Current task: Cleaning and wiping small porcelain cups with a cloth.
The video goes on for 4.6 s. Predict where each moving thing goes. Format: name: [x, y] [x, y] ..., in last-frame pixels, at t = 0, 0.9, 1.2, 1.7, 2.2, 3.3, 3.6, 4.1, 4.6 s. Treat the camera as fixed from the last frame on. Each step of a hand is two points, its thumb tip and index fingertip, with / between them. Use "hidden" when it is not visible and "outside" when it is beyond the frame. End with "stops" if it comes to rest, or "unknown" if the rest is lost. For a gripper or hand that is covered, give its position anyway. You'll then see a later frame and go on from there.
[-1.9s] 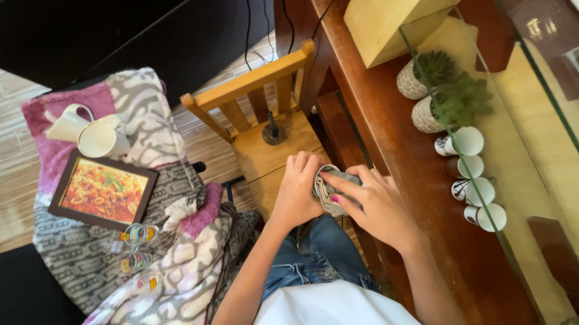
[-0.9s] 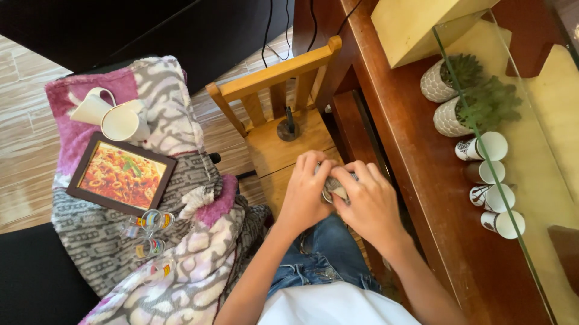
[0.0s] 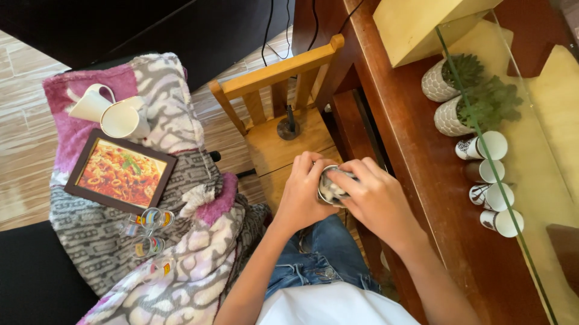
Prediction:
white porcelain cup with black pattern: [331, 185] [325, 184] [325, 182] [325, 166] [333, 186] [325, 172] [329, 180] stops
gray striped cleaning cloth: [335, 186] [328, 185] [327, 182] [328, 165] [336, 189] [373, 168] [335, 180] [340, 184] [335, 185]
left hand: [337, 203]/[334, 165] [328, 207]/[332, 166] [333, 202]/[330, 161] [336, 174]/[325, 145] [334, 208]/[342, 167] [336, 191]/[329, 154] [339, 191]/[333, 157] [342, 207]/[332, 165] [340, 202]/[338, 164]
right hand: [342, 196]/[330, 173] [336, 195]/[323, 179] [328, 185]/[330, 173] [323, 163]/[332, 158] [346, 192]/[328, 180] [385, 160]/[386, 144] [341, 183]/[337, 163] [328, 193]/[335, 164] [341, 193]/[330, 170]

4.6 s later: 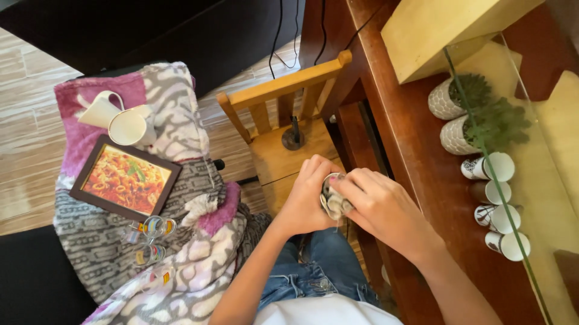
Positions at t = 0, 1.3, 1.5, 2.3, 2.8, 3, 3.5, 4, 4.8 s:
white porcelain cup with black pattern: [332, 192] [328, 174] [331, 181] [325, 186] [322, 189] [325, 190] [325, 181] [332, 195] [330, 176]
gray striped cleaning cloth: [337, 199] [336, 174] [340, 177] [326, 189] [329, 189] [331, 193] [332, 179] [343, 199] [335, 177]
left hand: [342, 215]/[341, 177] [336, 183]/[328, 157] [343, 198]/[334, 166] [334, 205]/[332, 172] [332, 208]/[329, 173] [334, 212]/[334, 173] [337, 187]/[326, 164] [337, 217]/[337, 175] [338, 181]/[329, 160]
right hand: [342, 206]/[333, 183] [329, 179]/[341, 171] [331, 184]/[344, 174] [334, 197]/[333, 182] [334, 201]/[338, 178] [331, 209]/[327, 184] [326, 173]/[334, 168] [360, 212]/[331, 190] [332, 184]/[338, 172]

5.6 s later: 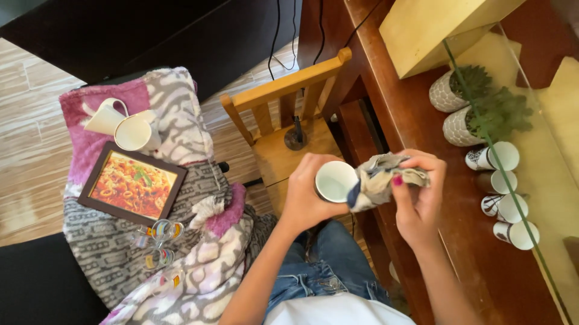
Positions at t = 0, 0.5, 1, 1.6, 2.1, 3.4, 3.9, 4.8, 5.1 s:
white porcelain cup with black pattern: [336, 182] [346, 200] [337, 193] [335, 196] [342, 187] [347, 184] [348, 197] [347, 188] [349, 187]
gray striped cleaning cloth: [384, 180] [390, 183] [356, 203] [355, 200] [358, 193] [351, 198] [354, 201] [362, 189] [358, 191]
left hand: [351, 200]/[339, 164] [351, 222]/[354, 178] [354, 208]/[343, 169] [349, 215]/[342, 173] [352, 199]/[347, 165] [347, 196]/[349, 165] [353, 206]/[352, 176] [353, 199]/[351, 166] [349, 201]/[350, 169]
right hand: [395, 177]/[407, 167] [376, 177]/[403, 154] [358, 231]/[349, 188] [353, 202]/[354, 168] [348, 206]/[348, 173] [345, 209]/[345, 184] [346, 200]/[345, 179] [346, 198]/[351, 165] [353, 197]/[366, 179]

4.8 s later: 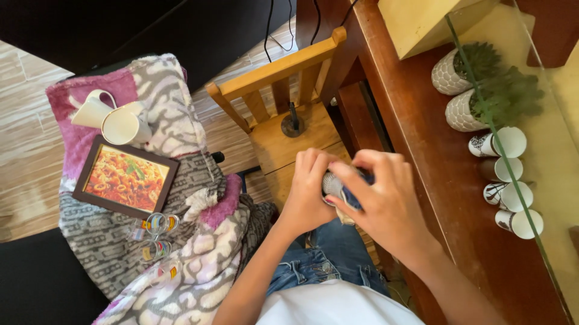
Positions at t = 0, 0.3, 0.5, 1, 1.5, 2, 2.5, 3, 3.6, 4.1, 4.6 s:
white porcelain cup with black pattern: [335, 185] [337, 184] [336, 180] [337, 178] [321, 171] [331, 176] [321, 172] [322, 173] [333, 179] [339, 159] [333, 151]
gray striped cleaning cloth: [346, 189] [344, 189] [342, 184] [347, 183] [411, 173] [379, 175] [354, 177] [351, 178] [350, 168] [362, 169] [347, 174]
left hand: [341, 196]/[338, 162] [337, 197]/[337, 165] [334, 188]/[337, 161] [349, 187]/[340, 160] [335, 184]/[323, 153] [354, 190]/[329, 156] [336, 172]/[322, 158] [328, 167]/[317, 164] [326, 162]/[324, 175] [329, 166]/[322, 157] [319, 160]/[319, 150]
right hand: [330, 198]/[334, 164] [340, 195]/[352, 176] [332, 188]/[344, 172] [341, 178]/[349, 164] [438, 174]/[442, 171] [378, 186]/[391, 149] [357, 200]/[349, 146] [338, 185]/[340, 149] [343, 166]/[359, 136] [348, 170]/[358, 145] [334, 191]/[343, 158]

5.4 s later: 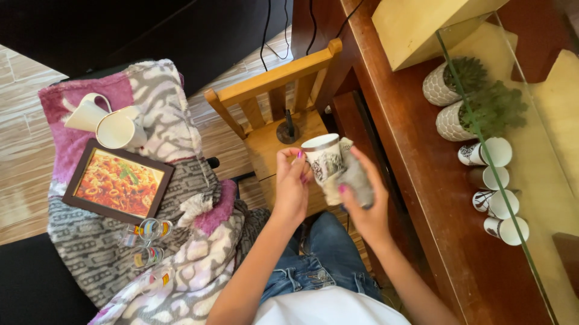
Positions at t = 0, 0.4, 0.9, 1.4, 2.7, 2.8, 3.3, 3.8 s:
white porcelain cup with black pattern: [324, 158] [335, 162] [347, 177] [344, 198] [451, 260] [460, 269] [494, 273] [527, 277]
gray striped cleaning cloth: [349, 179] [351, 176] [365, 190] [391, 179] outside outside outside [528, 310]
left hand: [302, 156]/[301, 154] [326, 171]/[323, 169] [338, 182]/[336, 156] [344, 198]/[345, 190] [466, 271]/[458, 271] [484, 290]/[482, 284] [502, 297]/[511, 295] [529, 288]/[547, 259]
right hand: [350, 185]/[354, 151] [340, 197]/[341, 153] [352, 198]/[353, 167] [370, 203]/[375, 168] outside outside [504, 321]/[533, 298] [516, 298]/[547, 295]

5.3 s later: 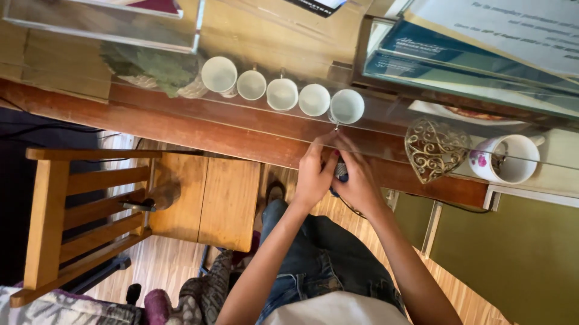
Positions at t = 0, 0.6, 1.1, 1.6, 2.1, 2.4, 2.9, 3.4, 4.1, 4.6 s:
gray striped cleaning cloth: [339, 170] [344, 173] [347, 191] [333, 200] [346, 189] [339, 194] [310, 199] [279, 231] [189, 300] outside
left hand: [334, 154]/[333, 133] [335, 156]/[333, 142] [333, 181]/[330, 169] [321, 184]/[315, 177] [342, 181]/[338, 182] [336, 178]/[333, 182] [307, 200]/[303, 182] [279, 245]/[266, 228] [200, 298]/[195, 281] outside
right hand: [332, 175]/[338, 138] [337, 178]/[343, 147] [350, 189]/[346, 171] [342, 202]/[341, 184] [348, 204]/[363, 177] [345, 191]/[345, 183] [316, 201]/[321, 188] [292, 234]/[287, 221] [195, 323]/[164, 297] outside

